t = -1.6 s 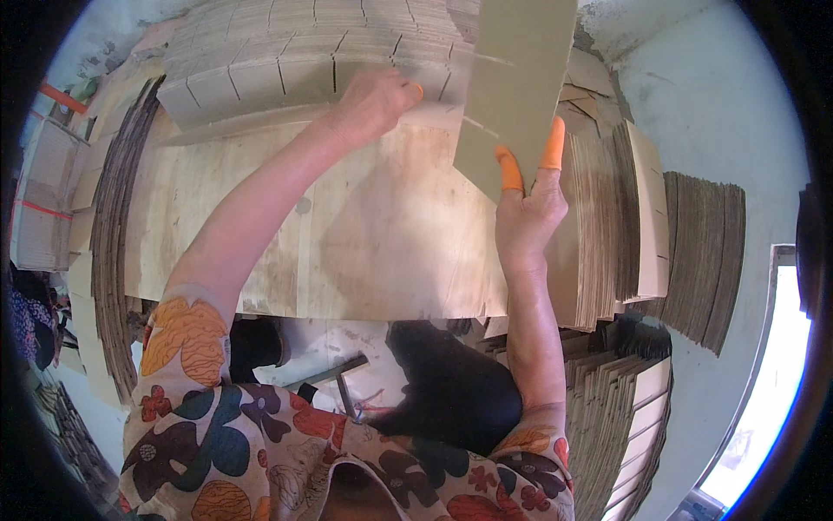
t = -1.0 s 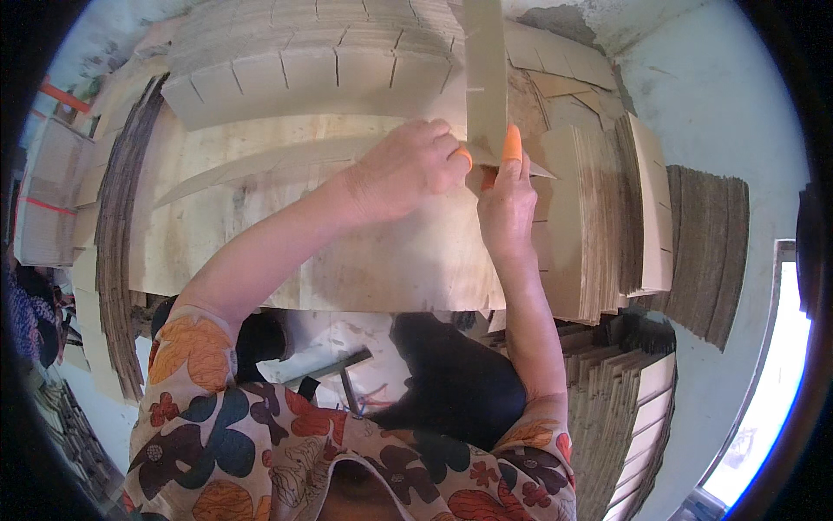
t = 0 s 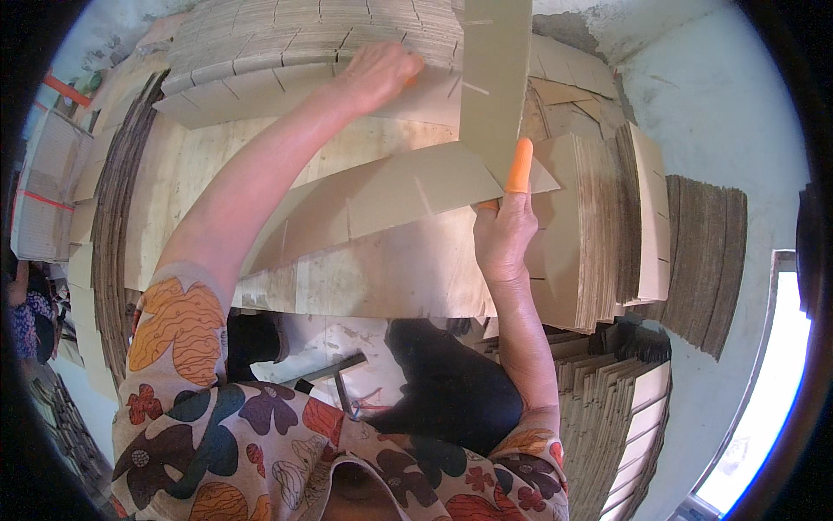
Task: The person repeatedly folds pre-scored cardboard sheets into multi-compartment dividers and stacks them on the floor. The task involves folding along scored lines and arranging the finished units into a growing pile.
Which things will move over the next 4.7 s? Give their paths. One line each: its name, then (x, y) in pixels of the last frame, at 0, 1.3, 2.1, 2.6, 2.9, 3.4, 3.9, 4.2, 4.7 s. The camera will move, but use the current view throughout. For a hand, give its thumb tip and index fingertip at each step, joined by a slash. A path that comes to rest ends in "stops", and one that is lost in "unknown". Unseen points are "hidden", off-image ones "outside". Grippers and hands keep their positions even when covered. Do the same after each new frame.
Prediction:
short slotted cardboard strip: (495, 85) (488, 92) (484, 104) (484, 109) (487, 131) (457, 183) (472, 219) stops
long slotted cardboard strip: (377, 195) (382, 206) (381, 225) (372, 244) (376, 261) (363, 267) (353, 270) (353, 270) (337, 273)
long slotted cardboard strip: (299, 86) (355, 131) (383, 160) (373, 178) (379, 191) (366, 216) (348, 252) (335, 261) (274, 265)
long slotted cardboard strip: hidden (316, 71) (306, 81) (311, 93) (320, 112) (355, 176) (312, 241) stops
left hand: (399, 76)/(403, 73) (447, 126)/(452, 116) (400, 68)/(402, 59) (406, 69)/(408, 60) (425, 85)/(422, 76) (393, 147)/(391, 137) (307, 205)/(303, 170) (291, 241)/(285, 211) (318, 265)/(312, 237)
right hand: (485, 196)/(521, 147) (490, 205)/(517, 153) (484, 231)/(510, 181) (486, 239)/(513, 189) (488, 254)/(517, 198) (505, 268)/(497, 223) (553, 265)/(582, 255) (541, 264)/(572, 247) (588, 256)/(611, 245)

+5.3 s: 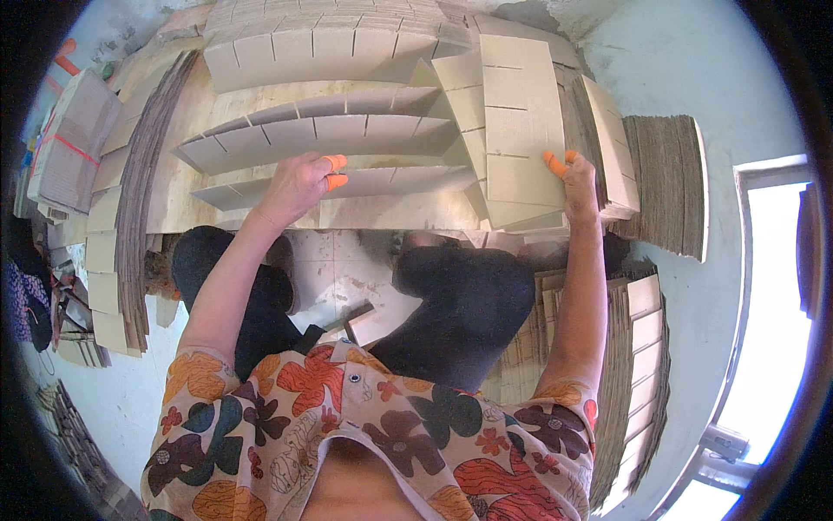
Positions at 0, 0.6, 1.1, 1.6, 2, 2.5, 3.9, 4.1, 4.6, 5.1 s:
long slotted cardboard strip: (346, 182) (331, 187) (326, 185) (326, 185) (326, 185) (326, 185) (317, 189) (317, 188) (333, 187) (321, 194)
long slotted cardboard strip: (325, 135) (325, 135) (305, 140) (318, 146) stops
long slotted cardboard strip: (323, 106) (323, 106) (323, 106) (300, 116) (293, 120) (294, 116) (314, 108) stops
small bunch of slotted cardboard strips: (514, 141) (493, 137) stops
short slotted cardboard strip: (523, 130) (481, 105) (456, 114) (448, 118) (445, 115) (432, 120) (420, 138) (418, 142) stops
short slotted cardboard strip: hidden hidden hidden hidden hidden hidden hidden hidden (500, 138) (545, 111)
left hand: (341, 182)/(341, 161) (374, 182)/(373, 166) (368, 134)/(370, 118) (355, 128)/(361, 125) (367, 98)/(367, 84) (354, 90)/(357, 90) (387, 176)/(383, 175) (389, 181)/(386, 171) (347, 183)/(342, 160) (338, 184)/(333, 158)
right hand: (551, 152)/(555, 155) (514, 145)/(532, 101) (488, 148)/(503, 102) (482, 154)/(495, 105) (481, 152)/(494, 107) (470, 157)/(472, 112) (456, 182)/(452, 176) (465, 173)/(469, 164) (529, 162)/(542, 166) (580, 144)/(581, 138)

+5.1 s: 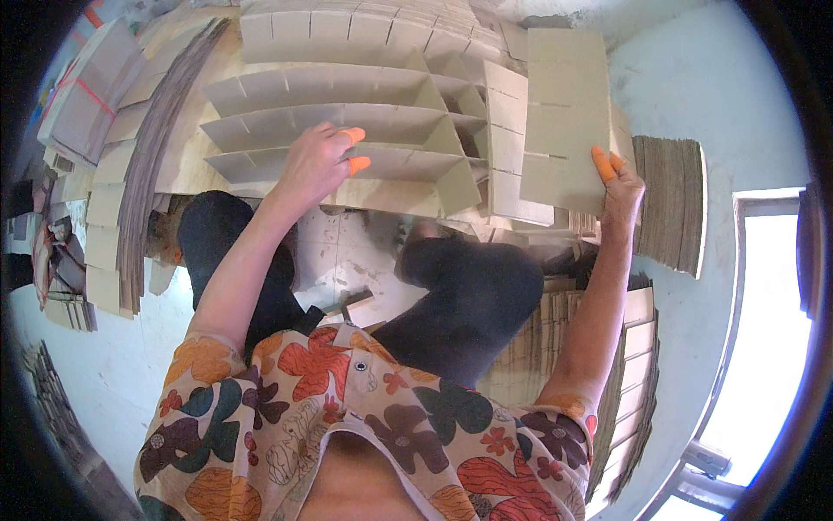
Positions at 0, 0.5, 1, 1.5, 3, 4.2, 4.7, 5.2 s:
long slotted cardboard strip: (351, 165) (354, 168) (356, 166) (353, 163) (356, 167) (340, 167) (338, 166) (331, 162)
short slotted cardboard strip: (566, 120) (440, 102) (424, 102) (401, 111) (404, 133) stops
short slotted cardboard strip: hidden hidden hidden hidden (537, 139) (386, 101) (374, 96) (354, 114)
left hand: (365, 162)/(362, 136) (366, 157)/(367, 151) (367, 153)/(368, 148) (369, 151)/(371, 147) (341, 157)/(336, 138) (336, 158)/(336, 153) (335, 156)/(336, 150) (344, 156)/(341, 151)
right hand: (595, 153)/(596, 149) (474, 129)/(486, 96) (455, 115)/(463, 82) (422, 127)/(427, 116) (555, 157)/(557, 163) (410, 105)/(425, 68) (397, 99)/(408, 66) (373, 120)/(375, 100)

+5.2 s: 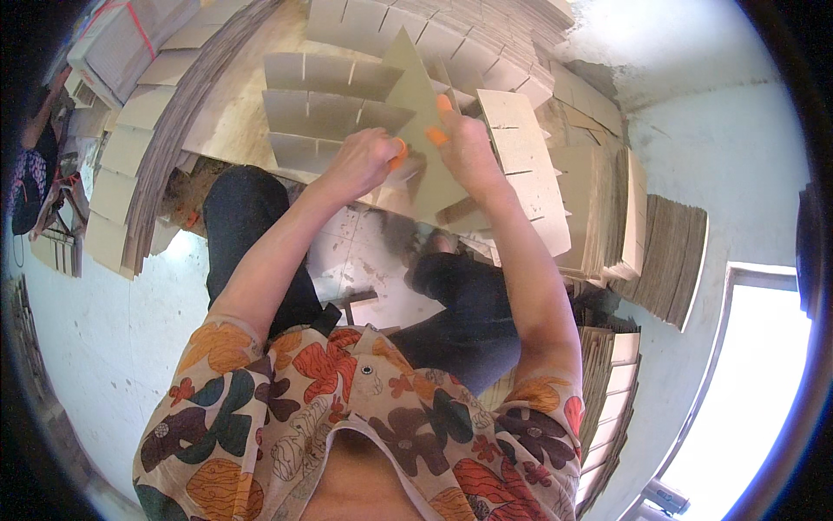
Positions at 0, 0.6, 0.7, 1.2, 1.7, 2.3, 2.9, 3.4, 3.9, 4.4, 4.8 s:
long slotted cardboard strip: (384, 164) (388, 174) (384, 175) (396, 174) (390, 172) (365, 172) (363, 169) (404, 173) (406, 172) (396, 173) (328, 170)
short slotted cardboard strip: (420, 124) (412, 135) (411, 136) (420, 143) (420, 143) (420, 143) (420, 143) (420, 143) (420, 143) (420, 143) hidden
short slotted cardboard strip: hidden hidden hidden (529, 179) (572, 134) (401, 111) (365, 129) (372, 131) (372, 131) (372, 131) hidden
short slotted cardboard strip: hidden hidden hidden hidden hidden hidden hidden hidden (546, 176) (564, 122) (355, 94)
left hand: (394, 160)/(393, 155) (392, 161)/(395, 153) (390, 164)/(394, 152) (366, 166)/(368, 140) (346, 162)/(348, 143) (346, 160)/(343, 158) (348, 156)/(348, 150) (357, 170)/(386, 139) (355, 174)/(371, 132) (302, 149)/(287, 119) (302, 157)/(299, 143)
right hand: (434, 134)/(440, 114) (425, 180)/(430, 172) (429, 181)/(438, 170) (545, 192)/(554, 192) (592, 157)/(605, 148) (422, 106)/(431, 73) (376, 125)/(386, 119) (541, 165)/(561, 155) (565, 190)/(563, 193) (580, 148)/(598, 126) (381, 97)/(398, 68)

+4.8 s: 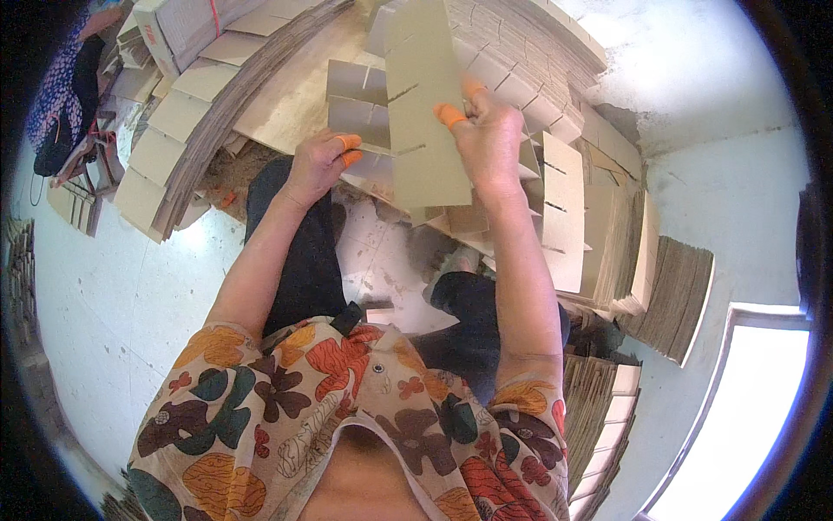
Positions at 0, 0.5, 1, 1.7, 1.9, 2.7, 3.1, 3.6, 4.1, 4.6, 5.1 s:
long slotted cardboard strip: (380, 173) (372, 176) (368, 177) (448, 185) (449, 190) hidden hidden hidden hidden hidden hidden
long slotted cardboard strip: (371, 126) (371, 126) (371, 126) (449, 141) hidden hidden hidden hidden hidden hidden hidden
long slotted cardboard strip: (371, 86) (371, 86) (371, 86) (447, 102) hidden hidden hidden hidden hidden hidden hidden
small bunch of slotted cardboard strips: (562, 208) (562, 208) (562, 208) (562, 208) (562, 208) (618, 224) (594, 238) (600, 227) (600, 227) hidden hidden
short slotted cardboard strip: (424, 107) (394, 111) (382, 120) (376, 102) hidden hidden hidden hidden hidden hidden hidden
short slotted cardboard strip: hidden hidden hidden hidden hidden hidden hidden (663, 216) (507, 145) (605, 156) (607, 152)
left hand: (358, 157)/(358, 143) (360, 157)/(361, 146) (361, 157)/(362, 146) (379, 168)/(415, 119) (403, 139)/(438, 99) (353, 107)/(361, 89) (190, 72)/(194, 49) (238, 78)/(230, 56) (475, 112)/(470, 106) (532, 108)/(540, 89) (534, 115)/(537, 111)
right hand: (448, 114)/(465, 92) (404, 108)/(414, 90) (386, 122)/(396, 108) (471, 120)/(494, 121) (465, 139)/(484, 123) (638, 231)/(631, 243) (606, 232)/(607, 249) (653, 226)/(642, 235) (524, 161)/(544, 142) (594, 186)/(623, 179) (595, 179)/(627, 173)

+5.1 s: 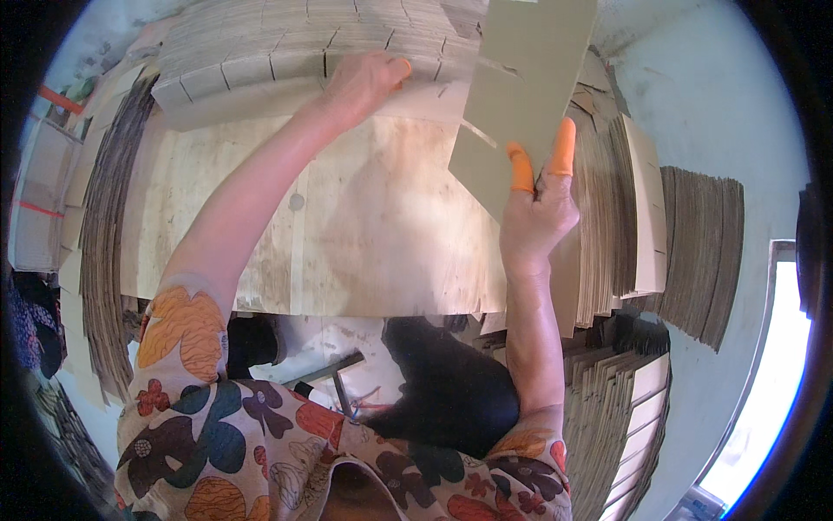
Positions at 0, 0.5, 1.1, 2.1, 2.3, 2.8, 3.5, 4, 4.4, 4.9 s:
short slotted cardboard strip: (521, 98) (505, 100) (497, 90) (487, 82) (484, 89) (472, 90) (475, 86) (468, 97) (473, 108) (478, 127)
long slotted cardboard strip: (306, 94) (308, 143) (362, 184) (374, 201) (372, 208) (373, 217) (372, 219) (370, 221) (376, 242) (376, 265)
long slotted cardboard strip: hidden hidden (300, 78) (328, 106) (338, 143) (370, 157) (370, 158) (367, 161) (366, 171) (375, 191)
long slotted cardboard strip: hidden hidden hidden hidden (300, 74) (300, 74) (295, 71) (299, 84) (303, 97) (313, 115)
left hand: (395, 85)/(396, 77) (404, 132)/(413, 127) (419, 113)/(411, 84) (430, 102)/(430, 99) (441, 124)/(429, 110) (395, 62)/(395, 45) (401, 54)/(405, 48) (409, 56)/(410, 47) (410, 68)/(417, 64) (410, 89)/(415, 83)
right hand: (517, 153)/(572, 122) (510, 157)/(556, 120) (483, 190)/(518, 144) (480, 198)/(507, 143) (479, 206)/(507, 156) (471, 216)/(499, 167) (474, 216)/(502, 165) (481, 219)/(498, 162) (490, 231)/(501, 181) (507, 256)/(511, 192)

